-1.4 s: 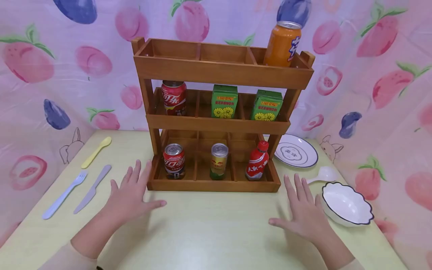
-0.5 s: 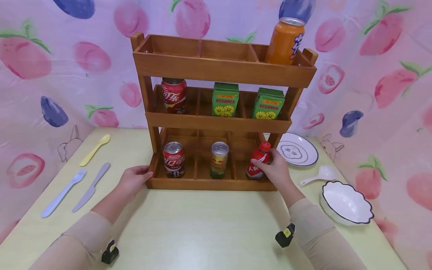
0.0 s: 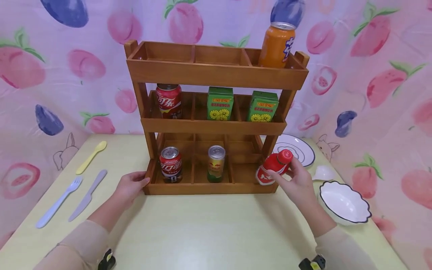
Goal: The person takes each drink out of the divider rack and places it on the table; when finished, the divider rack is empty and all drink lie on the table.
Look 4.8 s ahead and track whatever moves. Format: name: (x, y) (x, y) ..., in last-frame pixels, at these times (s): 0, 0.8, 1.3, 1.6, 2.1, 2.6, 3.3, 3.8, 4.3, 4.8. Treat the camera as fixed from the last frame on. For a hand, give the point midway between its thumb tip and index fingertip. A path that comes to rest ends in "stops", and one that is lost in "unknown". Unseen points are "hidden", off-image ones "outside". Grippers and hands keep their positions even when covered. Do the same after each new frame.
red plastic bottle: (273, 167) (275, 193) (270, 187) stops
slim yellow and green can: (216, 164) (216, 164) (216, 164) (216, 164) (218, 163) (238, 181) (243, 192) (238, 187) stops
right hand: (269, 161) (271, 182) (246, 159) (218, 157) (218, 157) (237, 173) (242, 173) (186, 157) (174, 157) (178, 154)

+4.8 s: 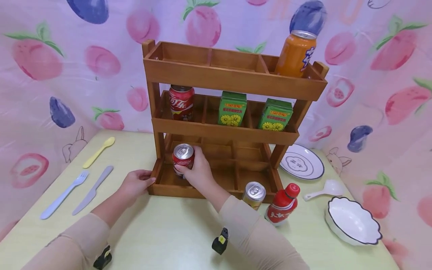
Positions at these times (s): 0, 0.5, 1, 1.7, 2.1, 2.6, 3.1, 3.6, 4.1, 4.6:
red cola can with blue-white pattern: (183, 160) (211, 188) (214, 205) stops
green drink carton: (275, 116) (275, 116) (275, 116) (275, 116) (276, 115) (276, 117) (215, 171) (166, 231) (171, 210) (171, 210)
right hand: (186, 155) (211, 179) (215, 194) (284, 118) (275, 112) (273, 118) (220, 167) (173, 215) (179, 187) (237, 113)

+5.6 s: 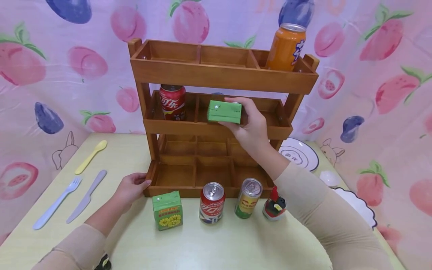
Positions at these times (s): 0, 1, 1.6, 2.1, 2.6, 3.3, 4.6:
green drink carton: (224, 113) (192, 240) stops
red cola can: (172, 102) (172, 102) (172, 102) (172, 102) (172, 102) (207, 124) (235, 231)
right hand: (224, 115) (194, 223) (199, 126) (177, 96) (172, 97) (208, 127) (235, 217)

